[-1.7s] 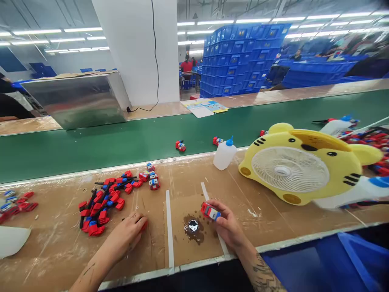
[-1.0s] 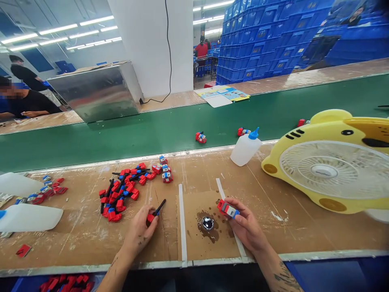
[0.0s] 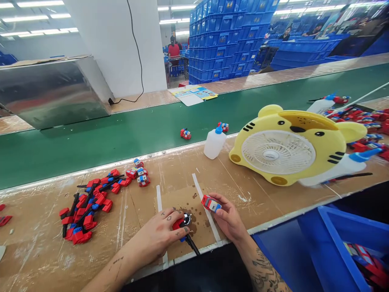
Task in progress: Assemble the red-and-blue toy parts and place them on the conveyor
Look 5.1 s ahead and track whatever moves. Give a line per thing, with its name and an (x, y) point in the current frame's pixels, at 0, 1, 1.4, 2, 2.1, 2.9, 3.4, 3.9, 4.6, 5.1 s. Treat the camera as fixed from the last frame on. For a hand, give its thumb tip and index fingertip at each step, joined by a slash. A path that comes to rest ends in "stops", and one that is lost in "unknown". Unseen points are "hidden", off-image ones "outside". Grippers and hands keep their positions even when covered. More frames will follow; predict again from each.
red toy body with grey-blue front: (211, 204) (195, 214) (175, 200) (182, 164) (182, 162) (189, 130) stops
red-blue toy arm with black rod: (182, 231) (180, 210) (160, 190) (159, 131) (158, 131) (190, 126) stops
red toy body with grey-blue front: (143, 179) (143, 179) (143, 179) (149, 181) (149, 182) (218, 190) (207, 202) (216, 204) (217, 201) (197, 209)
red-blue toy arm with black rod: hidden hidden hidden hidden hidden hidden (114, 193) (153, 219) (185, 227) (181, 208)
left hand: (176, 230)/(191, 230) (183, 217)/(184, 202) (183, 202)/(168, 182) (166, 137)/(163, 133) (166, 138)/(162, 132) (133, 157)/(130, 157) (122, 203)/(125, 196) (155, 226)/(154, 205) (177, 229)/(192, 232) (183, 218)/(183, 200)
right hand: (217, 210)/(210, 195) (195, 228)/(193, 203) (180, 205)/(174, 185) (145, 186)/(141, 177) (144, 186)/(140, 177) (214, 195)/(213, 185) (219, 195)/(204, 190) (226, 210)/(214, 191) (223, 208)/(214, 192) (197, 225)/(195, 200)

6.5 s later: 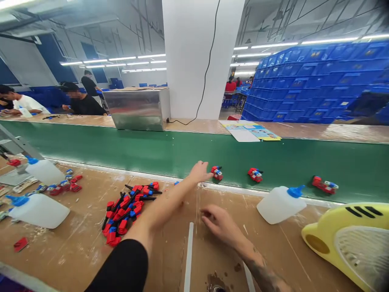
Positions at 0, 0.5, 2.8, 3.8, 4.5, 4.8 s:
red toy body with grey-blue front: (179, 183) (179, 182) outside (217, 243) (214, 180) (222, 175)
red-blue toy arm with black rod: hidden hidden hidden (205, 219) (218, 178) (220, 170)
left hand: (209, 173)/(205, 165) (164, 191)/(162, 189) unknown
right hand: (203, 216)/(201, 214) (178, 178)/(180, 179) outside/(267, 276) (217, 249)/(220, 228) (239, 267)/(239, 248) (192, 217)/(188, 204)

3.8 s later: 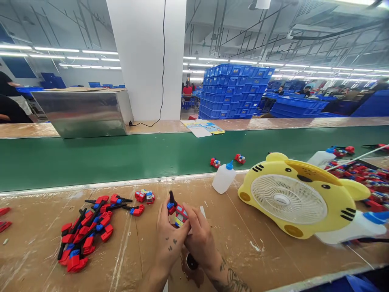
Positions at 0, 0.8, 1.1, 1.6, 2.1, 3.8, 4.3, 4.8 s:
red toy body with grey-blue front: (179, 217) (178, 171) (237, 162) stops
red-blue toy arm with black rod: (172, 204) (219, 170) (234, 160) stops
red toy body with grey-blue front: (150, 197) (150, 197) (150, 197) (176, 201) (209, 230) (195, 230) (187, 190) (182, 169)
red-blue toy arm with black rod: hidden hidden hidden (111, 202) (162, 231) (184, 217) (180, 160) (181, 164)
left hand: (187, 216)/(173, 198) (183, 167)/(178, 161) (150, 178)/(148, 173) (120, 204)/(121, 198) (153, 233)/(154, 219) (206, 239)/(191, 214) (188, 173)/(181, 164) (186, 172)/(179, 160)
right hand: (183, 224)/(181, 205) (201, 232)/(200, 218) (162, 209)/(158, 199) (170, 205)/(169, 196) (217, 228)/(208, 218) (195, 238)/(200, 218) unknown

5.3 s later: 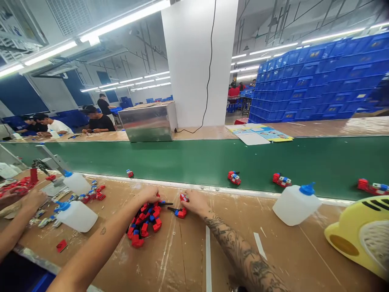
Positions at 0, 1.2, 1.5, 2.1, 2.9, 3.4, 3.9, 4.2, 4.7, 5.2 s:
red toy body with grey-blue front: (184, 198) (261, 260) (285, 279) (259, 278) (235, 198) (229, 187) (244, 176) stops
red-blue toy arm with black rod: (157, 195) (202, 255) outside (220, 258) (228, 186) (235, 178) (241, 172) stops
red toy body with grey-blue front: (130, 173) (130, 173) (130, 173) (130, 173) (130, 173) (130, 173) (130, 173) (146, 170) (259, 260) outside
red-blue toy arm with black rod: (180, 213) (180, 213) (180, 213) (180, 213) (180, 213) (180, 213) (180, 219) (180, 223) (180, 232) (224, 274)
left hand: (161, 197)/(158, 196) (220, 276)/(223, 254) outside (247, 283)/(241, 256) (246, 204)/(239, 191) (233, 178)/(229, 175) (183, 218)/(186, 218) (179, 224)/(185, 223) (179, 235)/(181, 228) (218, 282)/(226, 278)
right hand: (184, 202)/(184, 195) (268, 271)/(272, 253) (294, 275)/(285, 260) outside/(272, 268) (251, 243)/(264, 223) (263, 249)/(263, 237) (159, 175)/(161, 172) (156, 175)/(158, 173) (251, 232)/(240, 230) outside/(302, 290)

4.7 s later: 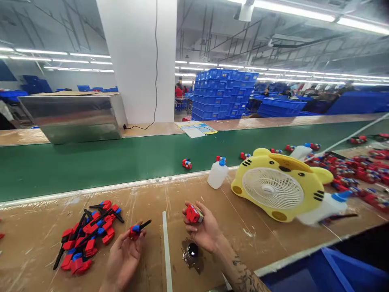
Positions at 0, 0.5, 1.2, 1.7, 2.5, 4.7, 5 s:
red toy body with grey-blue front: (194, 214) (238, 233) (238, 233) (224, 230) (189, 180) (186, 164) (187, 162)
red-blue toy arm with black rod: (137, 230) (181, 244) (202, 255) (200, 235) (178, 176) (193, 160) (193, 160)
left hand: (136, 233)/(138, 227) (173, 253)/(180, 246) (189, 256)/(205, 262) (199, 246)/(197, 232) (189, 186)/(179, 173) (172, 198)/(170, 197) (170, 200)/(173, 202)
right hand: (194, 203)/(188, 205) (236, 229)/(222, 227) (240, 232)/(226, 229) (217, 246)/(213, 224) (203, 227)/(206, 207) (197, 210)/(197, 213) (186, 167)/(187, 160)

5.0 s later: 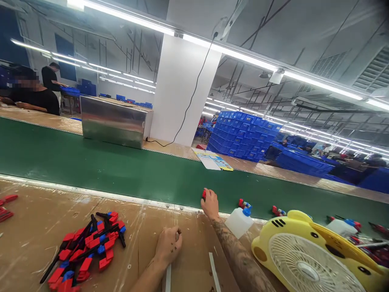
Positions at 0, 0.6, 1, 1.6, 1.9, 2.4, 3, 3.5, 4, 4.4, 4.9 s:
red toy body with grey-blue front: (205, 195) (203, 202) (209, 217) (215, 214) (214, 216) (200, 228) (206, 240) (208, 239) (214, 241) (211, 237) (204, 234)
red-blue toy arm with black rod: (208, 193) (208, 193) (208, 193) (209, 186) (179, 209) (175, 222) (183, 237) (188, 239) (189, 246) (188, 236) (189, 234)
left hand: (179, 235)/(181, 238) (179, 234)/(183, 236) (195, 198)/(195, 199) (212, 190)/(210, 190) (184, 218)/(179, 211) (183, 228)/(178, 215) (188, 243)/(187, 220) (189, 241)/(186, 218) (188, 236)/(191, 238) (189, 238)/(188, 229) (192, 236)/(188, 228)
right hand: (203, 200)/(204, 192) (201, 203)/(204, 197) (208, 217)/(208, 209) (206, 218)/(208, 210) (209, 219)/(208, 213) (202, 231)/(199, 225) (203, 229)/(200, 233) (205, 229)/(195, 226) (213, 236)/(204, 232) (208, 226)/(206, 231) (204, 230)/(200, 229)

